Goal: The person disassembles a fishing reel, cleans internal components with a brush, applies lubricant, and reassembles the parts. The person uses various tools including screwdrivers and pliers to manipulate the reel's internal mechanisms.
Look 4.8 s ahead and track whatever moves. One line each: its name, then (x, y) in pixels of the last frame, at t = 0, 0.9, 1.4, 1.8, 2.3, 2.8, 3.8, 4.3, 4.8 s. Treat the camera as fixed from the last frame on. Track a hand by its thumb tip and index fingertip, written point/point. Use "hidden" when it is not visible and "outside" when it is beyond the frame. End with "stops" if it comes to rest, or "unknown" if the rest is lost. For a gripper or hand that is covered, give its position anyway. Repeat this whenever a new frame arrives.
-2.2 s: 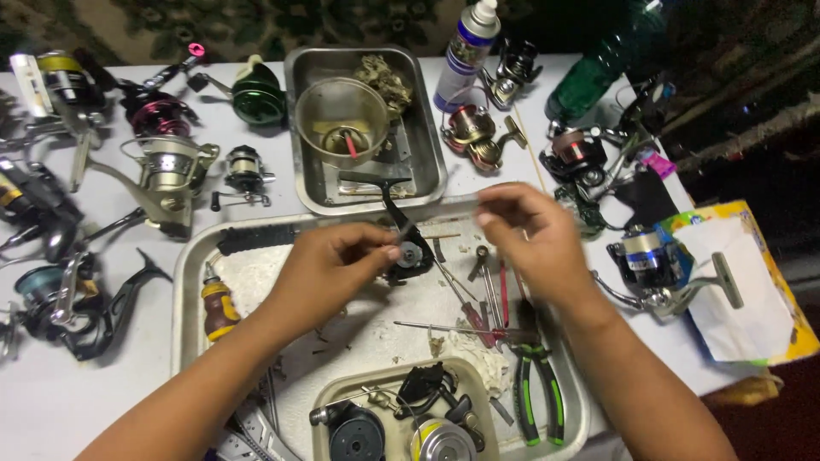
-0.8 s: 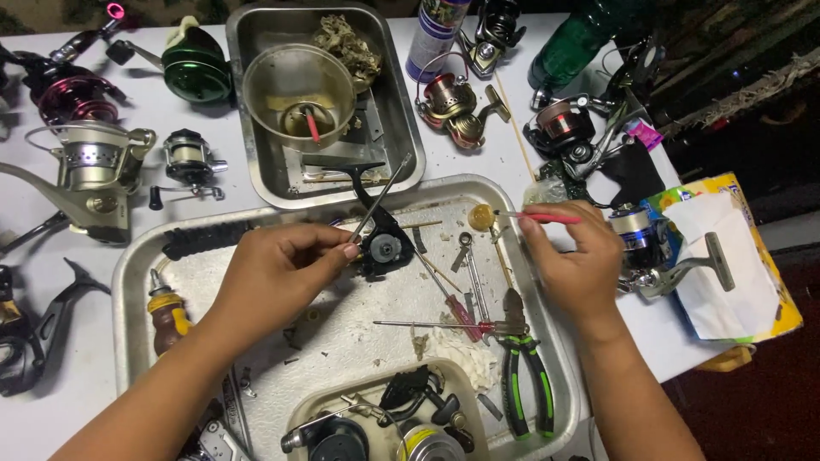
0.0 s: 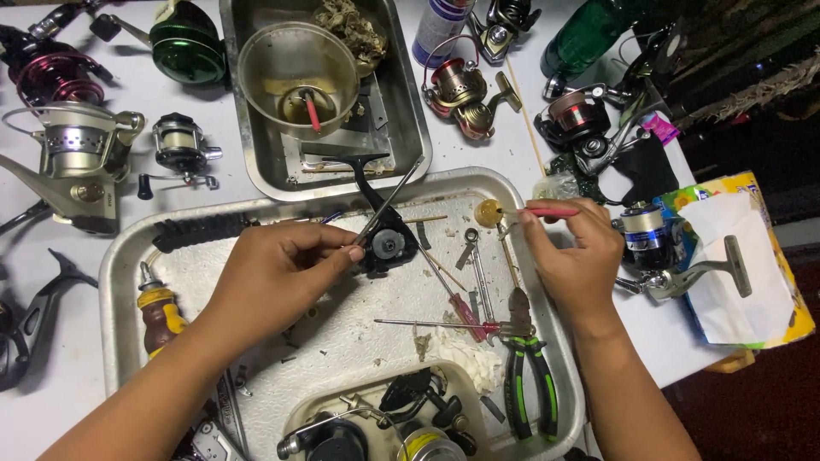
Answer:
red-handled grease brush: (541, 211) (529, 210) (515, 204) (495, 224) (505, 212) (488, 232) (508, 219) (492, 236) (573, 222)
left hand: (349, 255)/(358, 242) (352, 263)/(363, 256) (354, 264)/(366, 256) (354, 264)/(365, 258) (353, 262)/(369, 262) (347, 262)/(371, 267) (353, 263)/(372, 266) (358, 266)/(370, 264) (352, 260)/(359, 251)
right hand: (523, 209)/(528, 204) (496, 211)/(505, 198) (485, 207)/(490, 197) (468, 228)/(470, 223) (478, 215)/(483, 209) (466, 234)/(466, 231) (486, 223)/(490, 218) (463, 235)/(470, 232) (552, 218)/(564, 210)

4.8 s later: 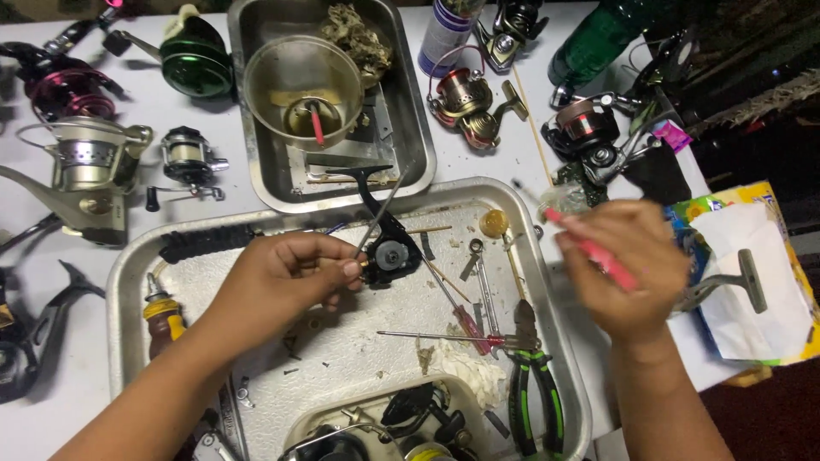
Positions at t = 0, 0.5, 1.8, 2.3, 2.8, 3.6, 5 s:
thin steel reel shaft: (377, 219) (370, 199) (252, 203) (274, 214) (318, 235) (322, 247) (311, 252)
red-handled grease brush: (579, 238) (510, 280) (486, 295) stops
black reel body with exposed gear: (391, 252) (391, 252) (384, 258) (430, 200) (431, 208) (422, 219) (414, 226)
left hand: (355, 274)/(362, 264) (346, 260)/(355, 255) (201, 244)/(212, 232) (227, 245)/(235, 237) (265, 262)/(263, 248) (267, 271)/(269, 256) (262, 267)/(260, 255)
right hand: (558, 232)/(571, 225) (509, 277)/(503, 272) (373, 224)/(370, 189) (416, 152)/(418, 107) (421, 149)/(422, 115) (410, 156)/(410, 124) (411, 171)/(412, 133)

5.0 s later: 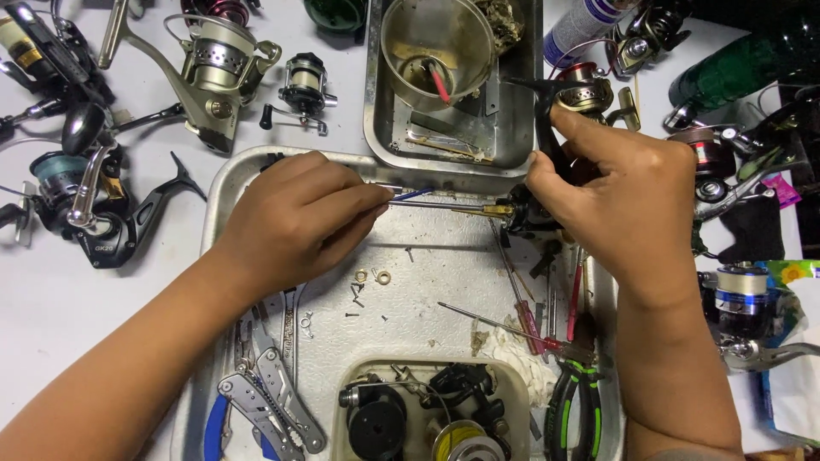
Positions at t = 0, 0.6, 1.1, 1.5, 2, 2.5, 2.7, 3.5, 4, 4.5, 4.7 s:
thin steel reel shaft: (433, 205) (431, 214) (424, 215) (420, 191) (434, 75) (442, 36) (452, 48) (452, 79) (449, 79) (453, 81) (468, 80)
black reel body with exposed gear: (529, 207) (528, 220) (520, 227) (502, 218) (486, 194) (446, 195) (441, 197) (427, 207) (418, 209) (417, 208) (432, 199)
left hand: (383, 206)/(385, 195) (391, 218)/(393, 207) (387, 217)/(394, 201) (374, 193)/(353, 90) (451, 208)/(438, 155) (408, 195)/(426, 140) (411, 212)/(424, 137) (413, 227)/(419, 153) (405, 224)/(410, 154) (410, 220)/(414, 154) (414, 245)/(421, 136)
right hand: (544, 151)/(558, 112) (532, 164)/(545, 122) (520, 179)/(533, 128) (512, 170)/(527, 121) (533, 148)/(553, 137) (504, 181)/(526, 162) (498, 195)/(515, 180) (508, 207)/(511, 193) (496, 213)/(502, 199) (494, 215)/(500, 202) (512, 207)/(513, 197)

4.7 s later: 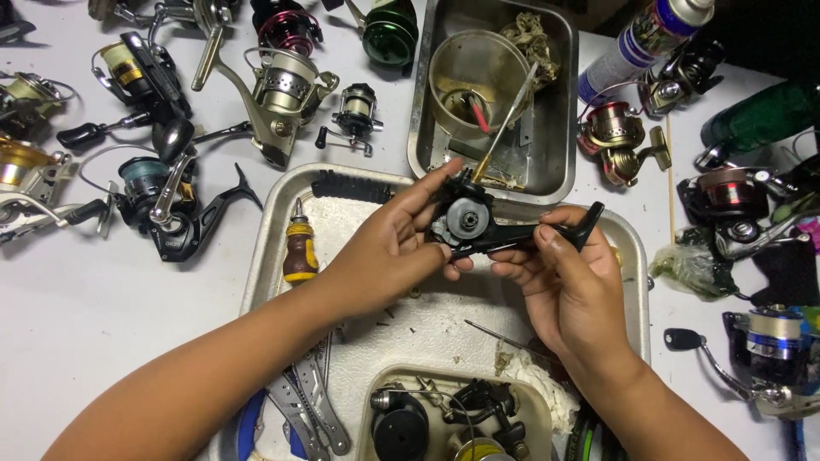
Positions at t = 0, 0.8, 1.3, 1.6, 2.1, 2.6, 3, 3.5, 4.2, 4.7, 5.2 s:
thin steel reel shaft: (510, 115) (556, 248) (548, 256) (540, 259) stops
black reel body with exposed gear: (469, 220) (475, 287) (467, 283) (464, 281) stops
left hand: (451, 261)/(464, 162) (441, 291)/(500, 235) (438, 292)/(502, 236) stops
right hand: (544, 233)/(545, 223) (565, 257)/(558, 228) (561, 265)/(559, 254) (551, 265)/(549, 254) (540, 270)/(538, 261) (537, 267)/(530, 258) (536, 268)/(537, 262) (543, 263)/(537, 259) (542, 266)/(536, 258) (541, 271)/(541, 259) (538, 271)/(534, 260)

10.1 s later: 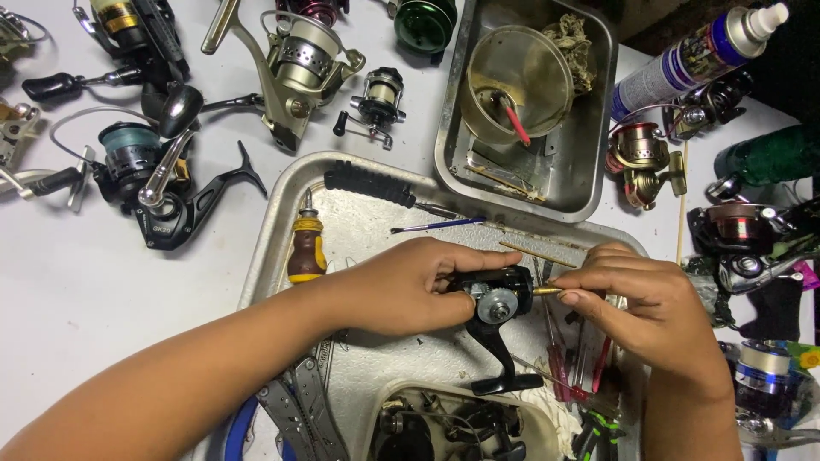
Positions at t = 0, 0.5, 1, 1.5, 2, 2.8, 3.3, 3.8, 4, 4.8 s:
thin steel reel shaft: (564, 291) (563, 289) (561, 288) (574, 290) (578, 291) (575, 290) (577, 291) (577, 291) (581, 289) (553, 148)
black reel body with exposed gear: (496, 302) (495, 301) (495, 300) (496, 302) (507, 304) (506, 303) (507, 304) (507, 303) (507, 303) (514, 241)
left hand: (464, 304)/(528, 258) (463, 302)/(527, 258) (463, 300)/(525, 257) (465, 298)/(526, 255) (490, 298)/(524, 257) (488, 288)/(523, 258) (488, 288)/(523, 258) (487, 287)/(522, 260) (489, 286)/(524, 259) (487, 264)/(498, 187)
right hand: (562, 299)/(552, 280) (562, 295)/(550, 276) (560, 295)/(550, 278) (553, 307)/(550, 272) (558, 306)/(558, 287) (555, 305)/(560, 286) (559, 302)/(557, 284) (564, 299)/(553, 285) (566, 301)/(555, 278) (640, 248)/(654, 189)

